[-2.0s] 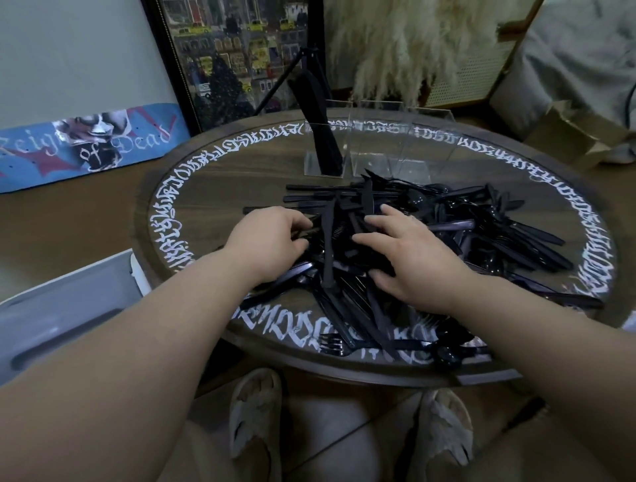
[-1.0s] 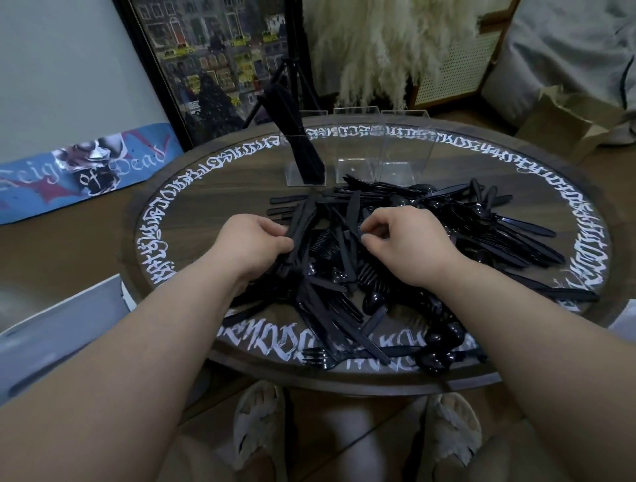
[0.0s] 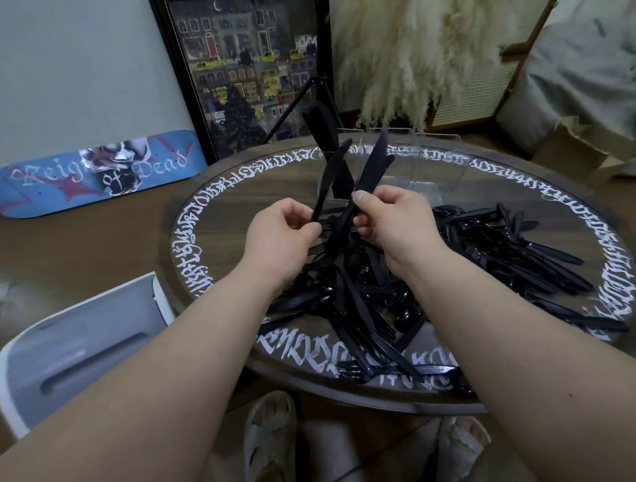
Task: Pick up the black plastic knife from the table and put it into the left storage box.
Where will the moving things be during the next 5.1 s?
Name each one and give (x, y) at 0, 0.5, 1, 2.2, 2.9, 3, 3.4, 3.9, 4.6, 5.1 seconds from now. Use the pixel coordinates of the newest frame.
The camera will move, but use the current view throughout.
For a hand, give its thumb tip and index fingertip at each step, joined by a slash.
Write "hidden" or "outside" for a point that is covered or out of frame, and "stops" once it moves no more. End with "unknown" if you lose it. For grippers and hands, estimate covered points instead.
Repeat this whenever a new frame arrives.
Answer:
bunch of black plastic knives: (348, 194) (351, 198) (343, 207) (333, 203) (314, 216) (318, 214) (325, 209) (372, 206) (377, 210) (380, 213)
left hand: (320, 222)/(318, 220) (311, 224)/(327, 218) (342, 220)/(352, 231) (310, 227)/(332, 233) (294, 236)/(311, 239) (298, 233)/(314, 237) (312, 225)/(323, 233) (356, 223)/(365, 233) (354, 223)/(366, 241) (357, 220)/(360, 211)
right hand: (353, 195)/(360, 209) (349, 205)/(353, 200) (340, 206)/(347, 204) (340, 192)/(338, 196) (379, 242)/(385, 232) (377, 251)/(380, 239) (379, 238)/(379, 239) (365, 236)/(374, 233) (415, 180)/(415, 162) (416, 183)/(413, 183)

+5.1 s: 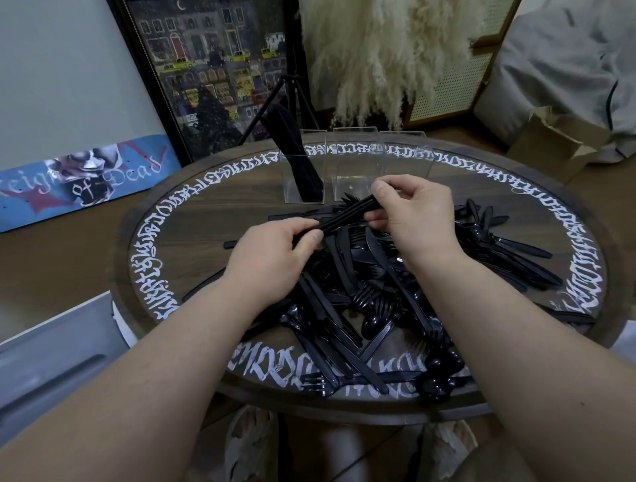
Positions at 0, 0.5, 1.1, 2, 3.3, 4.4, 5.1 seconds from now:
bunch of black plastic knives: (340, 218) (337, 208) (344, 81) (299, 149) (293, 149) hidden hidden
left hand: (316, 226)/(321, 216) (305, 211)/(319, 209) (258, 175)/(279, 140) (268, 172)/(282, 138) (289, 152)/(284, 140) (363, 259)/(326, 250) (350, 264)/(325, 237)
right hand: (375, 185)/(370, 185) (361, 186)/(359, 187) (353, 53)/(361, 52) (296, 137)/(291, 136) (301, 111)/(292, 112) (377, 257)/(396, 249) (403, 242)/(417, 250)

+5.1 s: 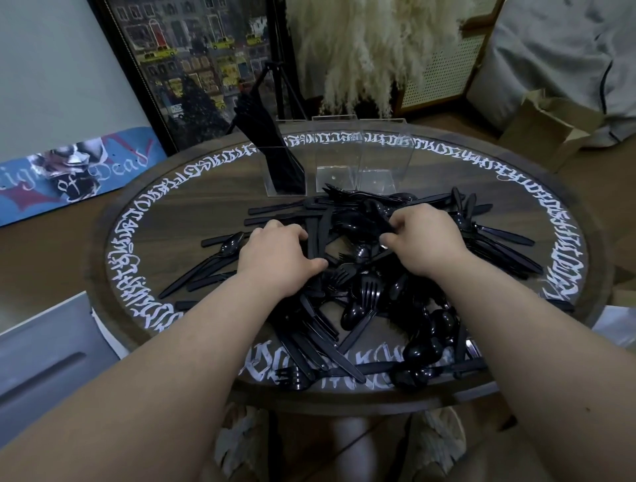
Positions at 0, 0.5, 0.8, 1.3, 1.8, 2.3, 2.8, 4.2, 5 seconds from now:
bunch of black plastic knives: hidden (381, 201) (359, 191) (338, 199) (317, 207) (303, 196) (302, 190) (332, 198) (343, 201)
left hand: (328, 257)/(304, 229) (288, 246)/(283, 250) (258, 228)/(258, 232) (267, 214)/(275, 216) (280, 234)/(295, 229) (280, 208)/(286, 218) (282, 205)/(286, 210) (316, 208)/(311, 230) (307, 211)/(314, 220)
right hand: (382, 233)/(395, 241) (377, 202)/(381, 212) (357, 194)/(352, 207) (325, 190)/(329, 207) (329, 186)/(330, 197) (344, 181)/(334, 189) (340, 160)/(338, 188) (333, 160)/(336, 185) (366, 145)/(390, 153)

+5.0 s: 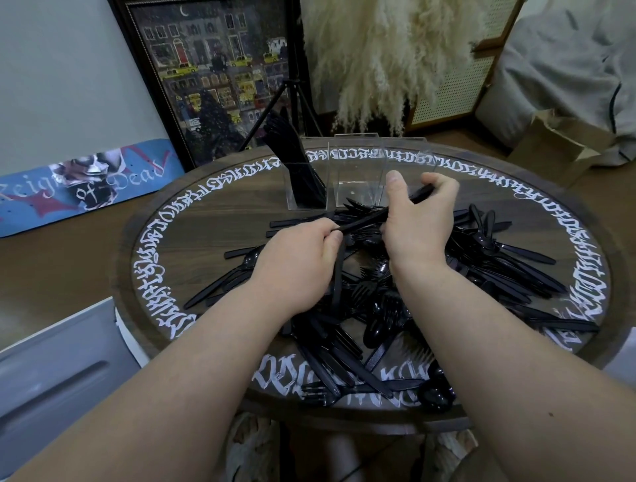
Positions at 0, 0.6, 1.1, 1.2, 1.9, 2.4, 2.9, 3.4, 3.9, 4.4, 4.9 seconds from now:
bunch of black plastic knives: (372, 218) (348, 203) (374, 156) (368, 131) (298, 154) (303, 161) hidden hidden hidden hidden hidden
bunch of black plastic knives: hidden hidden hidden hidden hidden hidden hidden (268, 224) (247, 240) (221, 225) (290, 231)
left hand: (336, 227)/(341, 235) (318, 213)/(332, 217) (276, 186)/(288, 152) (275, 184)/(288, 147) (275, 189)/(288, 157) (278, 206)/(285, 172) (329, 267)/(310, 258) (247, 236)/(255, 239) (241, 250)/(239, 242) (207, 239)/(211, 241) (273, 244)/(275, 258)
right hand: (395, 164)/(417, 172) (372, 190)/(368, 183) (398, 146)/(390, 140) (388, 120)/(381, 114) (301, 145)/(302, 150) (324, 164)/(322, 154) (331, 257)/(355, 268) (347, 236)/(350, 243) (324, 231)/(319, 236) (316, 223)/(316, 230) (334, 198)/(337, 201)

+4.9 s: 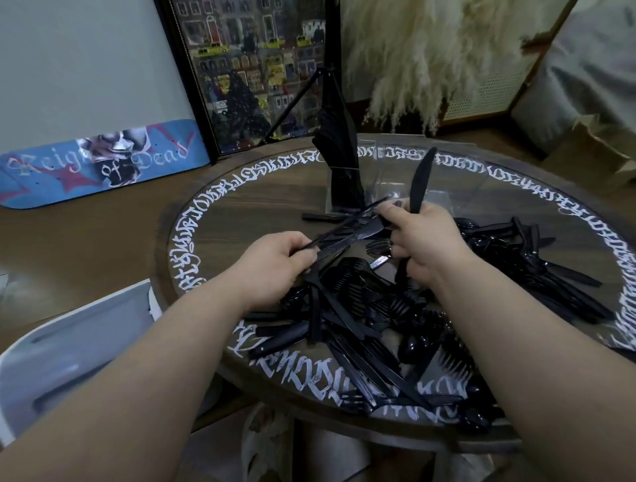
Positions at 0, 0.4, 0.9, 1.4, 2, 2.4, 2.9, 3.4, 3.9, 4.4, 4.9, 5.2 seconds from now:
bunch of black plastic knives: (333, 237) (356, 226) (352, 209) (373, 216) (377, 209) (379, 225) (381, 215) (433, 110) (342, 163) (348, 159) hidden hidden
left hand: (315, 249)/(315, 264) (334, 234)/(342, 263) (336, 221)/(342, 249) (358, 230)/(346, 255) (362, 221)/(349, 261) (372, 240)/(351, 266) (363, 225)/(359, 248) (327, 194)/(328, 155) (322, 197)/(329, 156) (312, 209)/(319, 168) (322, 235)/(322, 207) (326, 240)/(318, 226)
right hand: (380, 205)/(384, 209) (397, 196)/(402, 204) (406, 209)/(404, 216) (375, 209)/(379, 215) (383, 197)/(383, 200) (410, 190)/(410, 176) (398, 195)/(393, 195) (449, 89)/(458, 85) (342, 142)/(335, 135) (362, 159)/(355, 142) (364, 238)/(353, 223) (385, 239)/(374, 240)

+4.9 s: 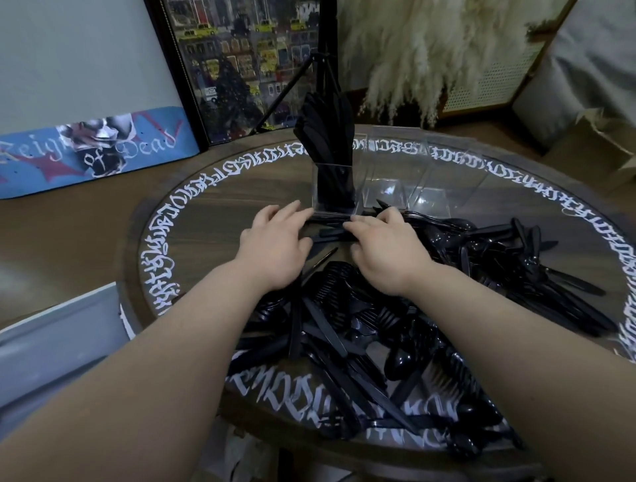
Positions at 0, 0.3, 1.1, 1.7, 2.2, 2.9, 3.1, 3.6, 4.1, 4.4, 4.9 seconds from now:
bunch of black plastic knives: (328, 221) (329, 229) (323, 238) (290, 206) (340, 220) (347, 208) (342, 212) (337, 206) (346, 206) (350, 208) (367, 198)
left hand: (309, 235)/(310, 205) (313, 241)/(305, 225) (301, 235)/(304, 232) (269, 215)/(274, 206) (312, 235)/(325, 231) (326, 231)/(340, 239) (314, 226)/(323, 249) (318, 221)/(330, 250) (317, 216)/(329, 246) (330, 217)/(338, 252) (320, 210)/(323, 185)
right hand: (354, 239)/(343, 223) (376, 241)/(365, 241) (341, 244)/(346, 221) (362, 219)/(360, 204) (376, 185)/(365, 198) (369, 194)/(372, 211) (367, 198)/(372, 211) (409, 179)/(370, 195) (359, 197)/(362, 199) (361, 197)/(371, 189) (378, 186)/(380, 178)

